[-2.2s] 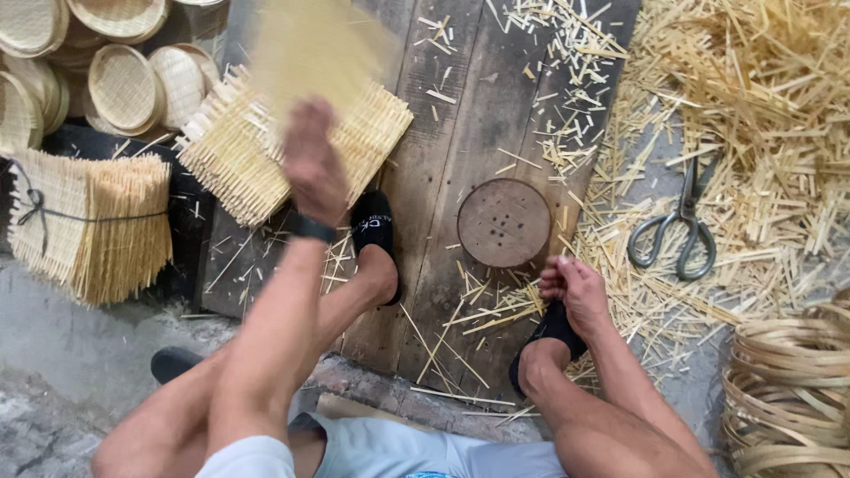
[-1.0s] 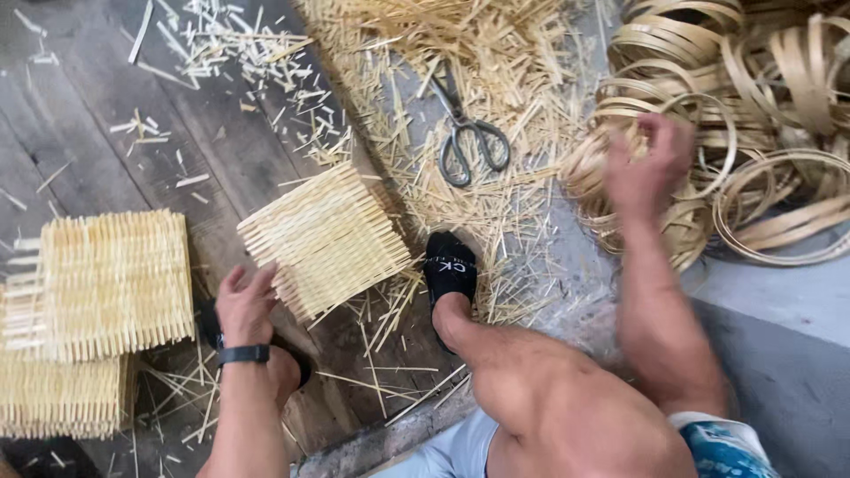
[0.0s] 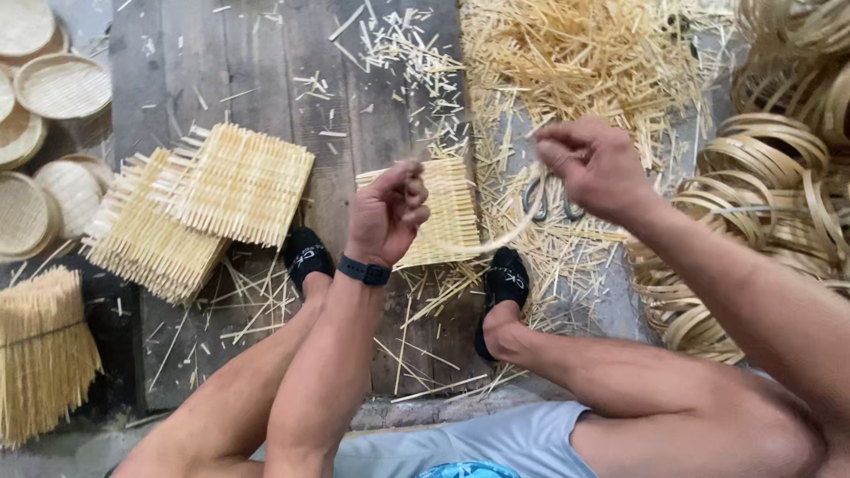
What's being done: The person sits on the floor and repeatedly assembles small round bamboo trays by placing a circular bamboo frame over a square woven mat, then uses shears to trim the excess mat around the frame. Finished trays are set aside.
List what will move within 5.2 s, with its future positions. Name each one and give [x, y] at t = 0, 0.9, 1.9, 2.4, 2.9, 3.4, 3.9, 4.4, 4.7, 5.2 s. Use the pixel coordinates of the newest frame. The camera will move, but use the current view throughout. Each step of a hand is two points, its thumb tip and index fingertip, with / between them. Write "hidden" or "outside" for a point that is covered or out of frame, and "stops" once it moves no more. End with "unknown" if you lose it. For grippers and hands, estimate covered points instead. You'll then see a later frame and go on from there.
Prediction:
square woven bamboo mat: [432, 212] [432, 212] [432, 212] [432, 212] [432, 212] [432, 212] [432, 212] [435, 195] [435, 197] [423, 222]
thin bamboo hoop: [478, 199] [437, 193] [426, 221] [418, 218] [418, 216] [418, 216] [416, 222] [426, 211] [425, 211] [423, 220]
left hand: [405, 165]/[421, 169] [362, 155]/[397, 174] [382, 179]/[380, 200] [377, 212]/[373, 206] [379, 212]/[371, 207] [379, 211]/[373, 209] [381, 216]/[375, 214] [412, 177]/[414, 173] stops
right hand: [540, 144]/[531, 147] [463, 154]/[460, 155] [480, 170]/[480, 197] [452, 202]/[458, 197] [454, 203]/[459, 199] [454, 203]/[460, 196] [447, 209]/[454, 203] [401, 252]/[398, 216] [403, 258]/[402, 218] [419, 205]/[425, 189]

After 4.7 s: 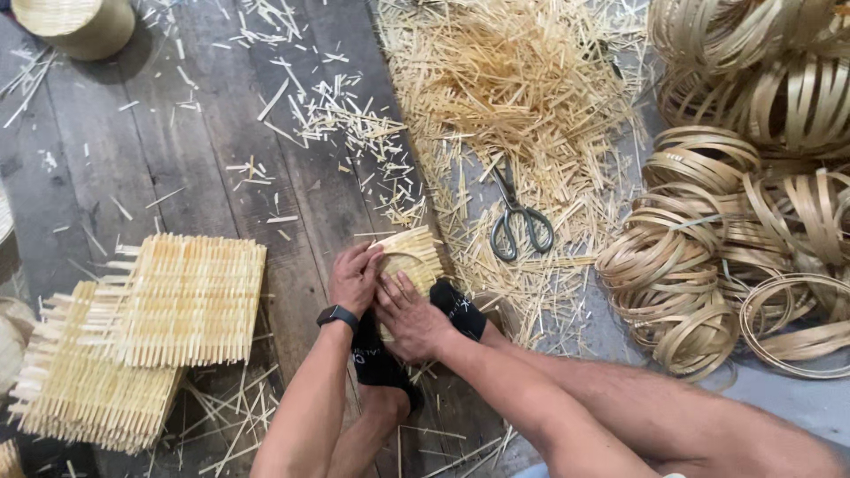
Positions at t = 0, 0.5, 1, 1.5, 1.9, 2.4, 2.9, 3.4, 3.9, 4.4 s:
square woven bamboo mat: [405, 270] [399, 300] [399, 296] [425, 287] [414, 270] [430, 270] [413, 276] [417, 275] [421, 275] [423, 267]
thin bamboo hoop: [398, 285] [399, 296] [398, 295] [398, 292] [398, 289] [411, 280] [410, 279] [416, 280] [423, 282] [424, 273]
round wooden mold with block handle: hidden hidden hidden [397, 281] [400, 287] [413, 280] [411, 279] [419, 279] [425, 283] [427, 275]
large metal shears: [514, 208] [514, 208] [514, 208] [514, 208] [514, 209] [516, 252] [491, 279] [477, 254] [472, 254] [479, 251]
left hand: [379, 255]/[379, 247] [377, 252]/[380, 250] [374, 237]/[373, 241] [398, 321]/[400, 312] [430, 299]/[373, 266] [428, 315]/[401, 252] [427, 302]/[385, 266] [430, 310]/[411, 262] [431, 309]/[432, 261] [439, 305]/[412, 252]
right hand: [385, 341]/[376, 298] [392, 285]/[393, 264] [389, 243]/[393, 252] [543, 261]/[561, 268] [515, 246]/[536, 225] [502, 278]/[507, 286] [484, 302]/[509, 294] [491, 269]/[509, 256] [496, 258]/[504, 253] [501, 254]/[508, 248]

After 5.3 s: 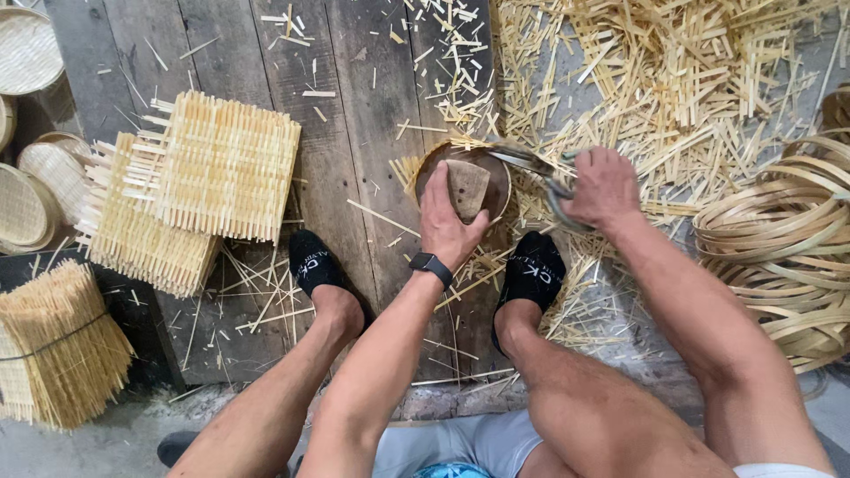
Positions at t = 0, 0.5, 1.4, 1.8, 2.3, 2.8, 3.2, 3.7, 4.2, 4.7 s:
square woven bamboo mat: [461, 183] [466, 184] hidden hidden hidden hidden hidden hidden [439, 190] [433, 210]
thin bamboo hoop: [462, 187] [467, 189] [465, 188] [462, 189] [460, 190] [479, 205] [470, 206] [464, 208] [449, 198] [433, 210]
round wooden mold with block handle: [464, 187] [470, 190] [466, 188] [463, 188] [457, 192] [478, 215] [469, 202] [461, 207] [463, 208] [494, 226]
large metal shears: [549, 173] [530, 166] [541, 168] [541, 168] [605, 142] stops
left hand: [483, 213]/[441, 159] [463, 226]/[470, 160] [470, 224]/[489, 183] [468, 238]/[484, 192] [430, 150]/[417, 146] [462, 165]/[455, 159] [432, 209]/[441, 210] [437, 233]/[443, 228] [433, 229]/[425, 207] [391, 181]/[406, 206]
right hand: [560, 188]/[583, 173] [551, 188]/[579, 173] [560, 184]/[582, 178] [569, 178]/[581, 179] [579, 180]/[601, 167] [508, 174]/[512, 171] [510, 203]/[511, 213] [497, 221]/[497, 226] [500, 211]/[501, 209] [496, 224]/[488, 210]

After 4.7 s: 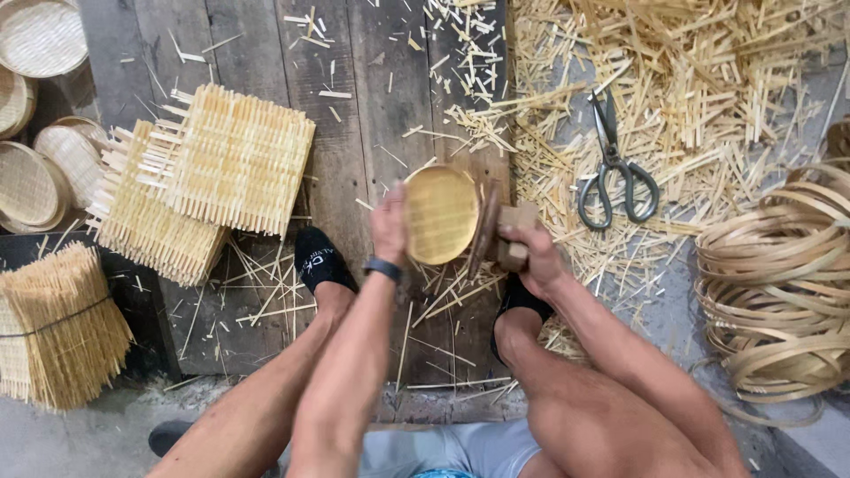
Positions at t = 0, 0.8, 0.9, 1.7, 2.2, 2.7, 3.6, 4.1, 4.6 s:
round wooden mold with block handle: [499, 232] [498, 226] [477, 221] [436, 212] hidden hidden hidden hidden hidden
square woven bamboo mat: hidden hidden hidden [183, 146] [450, 212] [438, 211] [431, 213] stops
square woven bamboo mat: hidden hidden hidden [204, 146] [363, 172] [274, 166] stops
left hand: [400, 183]/[413, 209] [464, 199]/[470, 215] [455, 204]/[463, 217] [229, 179]/[211, 148] [428, 264]/[410, 220] [395, 210]/[382, 193] [350, 206]/[321, 195] [327, 202]/[306, 191] [311, 198]/[283, 186]
right hand: [502, 230]/[494, 216] [516, 226]/[504, 204] [516, 214]/[493, 199] [502, 226]/[492, 231] [477, 212]/[480, 199] [478, 212]/[482, 197] [641, 233]/[660, 222] outside [825, 288]/[836, 287]

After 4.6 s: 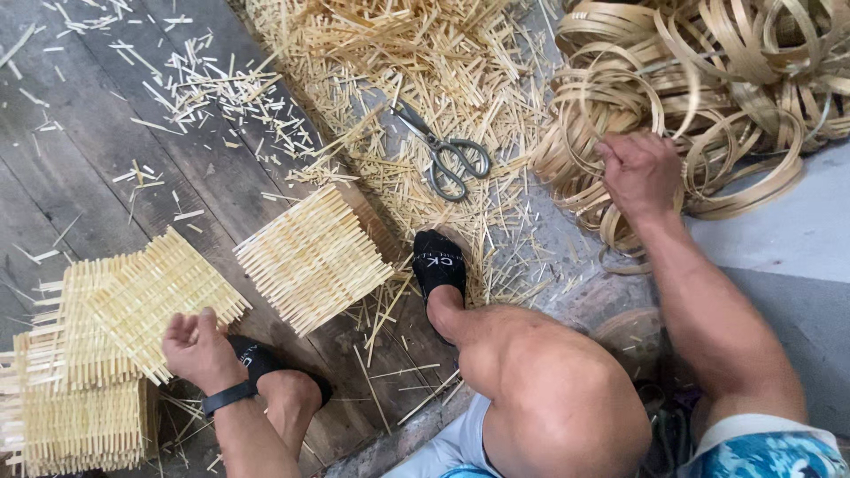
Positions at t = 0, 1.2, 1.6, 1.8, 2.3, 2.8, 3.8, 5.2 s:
square woven bamboo mat: [313, 259] [313, 259] [313, 259] [313, 259] [313, 259] [313, 259] [313, 259] [336, 265]
thin bamboo hoop: [631, 106] [302, 406] [185, 316] [260, 349] [264, 299] [304, 269] [309, 271] [305, 260]
small bunch of bamboo hoops: [624, 126] [605, 122] stops
left hand: [206, 309]/[175, 313] [236, 250]/[302, 293] [187, 282]/[221, 282] [226, 268]/[246, 285] [230, 268]/[246, 274] [285, 273]/[276, 271] [292, 279]/[284, 276] [298, 223]/[304, 230]
right hand: [597, 144]/[603, 139] [302, 296]/[282, 294] [294, 193]/[294, 214] [308, 217]/[323, 239] [336, 234]/[335, 230] [356, 227]/[357, 220] [356, 227]/[357, 216] [312, 216]/[335, 228]

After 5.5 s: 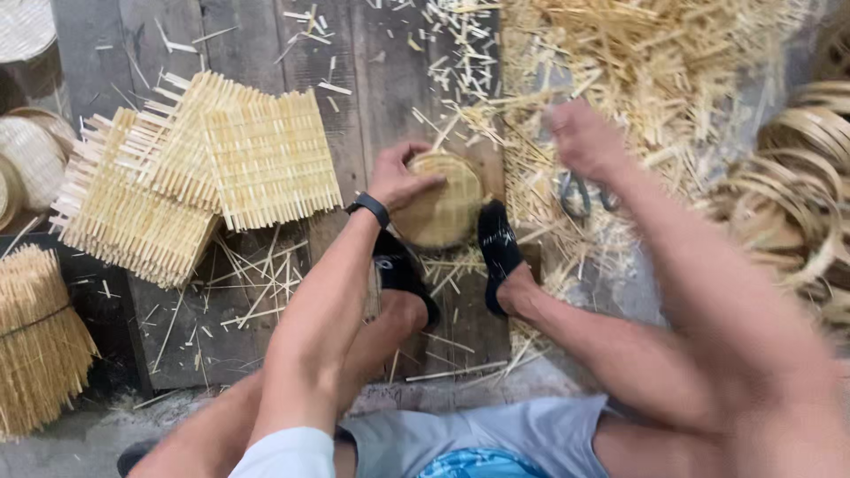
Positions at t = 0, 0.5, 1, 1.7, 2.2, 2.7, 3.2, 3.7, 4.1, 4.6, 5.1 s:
round wooden mold with block handle: hidden [447, 198] [468, 184] [457, 185] [464, 188] [468, 195] [465, 190] stops
large metal shears: [582, 183] [593, 163] [592, 181] [544, 202] [533, 180] [517, 176] [523, 181] [529, 179] [528, 177] [531, 169] [516, 173]
square woven bamboo mat: [438, 199] [463, 202] [473, 182] [460, 182] [463, 184] [470, 190] [464, 186] [462, 180] [467, 181] hidden hidden
thin bamboo hoop: [438, 199] [448, 201] [463, 185] [456, 185] [463, 187] [467, 193] [463, 189] stops
left hand: [445, 175]/[435, 147] [440, 249]/[436, 221] [481, 215]/[467, 147] [478, 209]/[435, 160] [481, 218]/[451, 164] [467, 227]/[467, 163] [483, 224]/[476, 172] [484, 220]/[463, 162] [483, 212]/[449, 161] [472, 216]/[465, 161] [486, 208]/[474, 163]
right hand: [551, 119]/[555, 141] [582, 199]/[606, 179] [567, 201]/[575, 206] [534, 224]/[560, 222] [544, 195]/[563, 182] [543, 193]/[559, 185] [543, 195]/[558, 190] [547, 189]/[562, 186] [548, 189]/[560, 183] [535, 192]/[559, 173] [529, 193]/[550, 172]

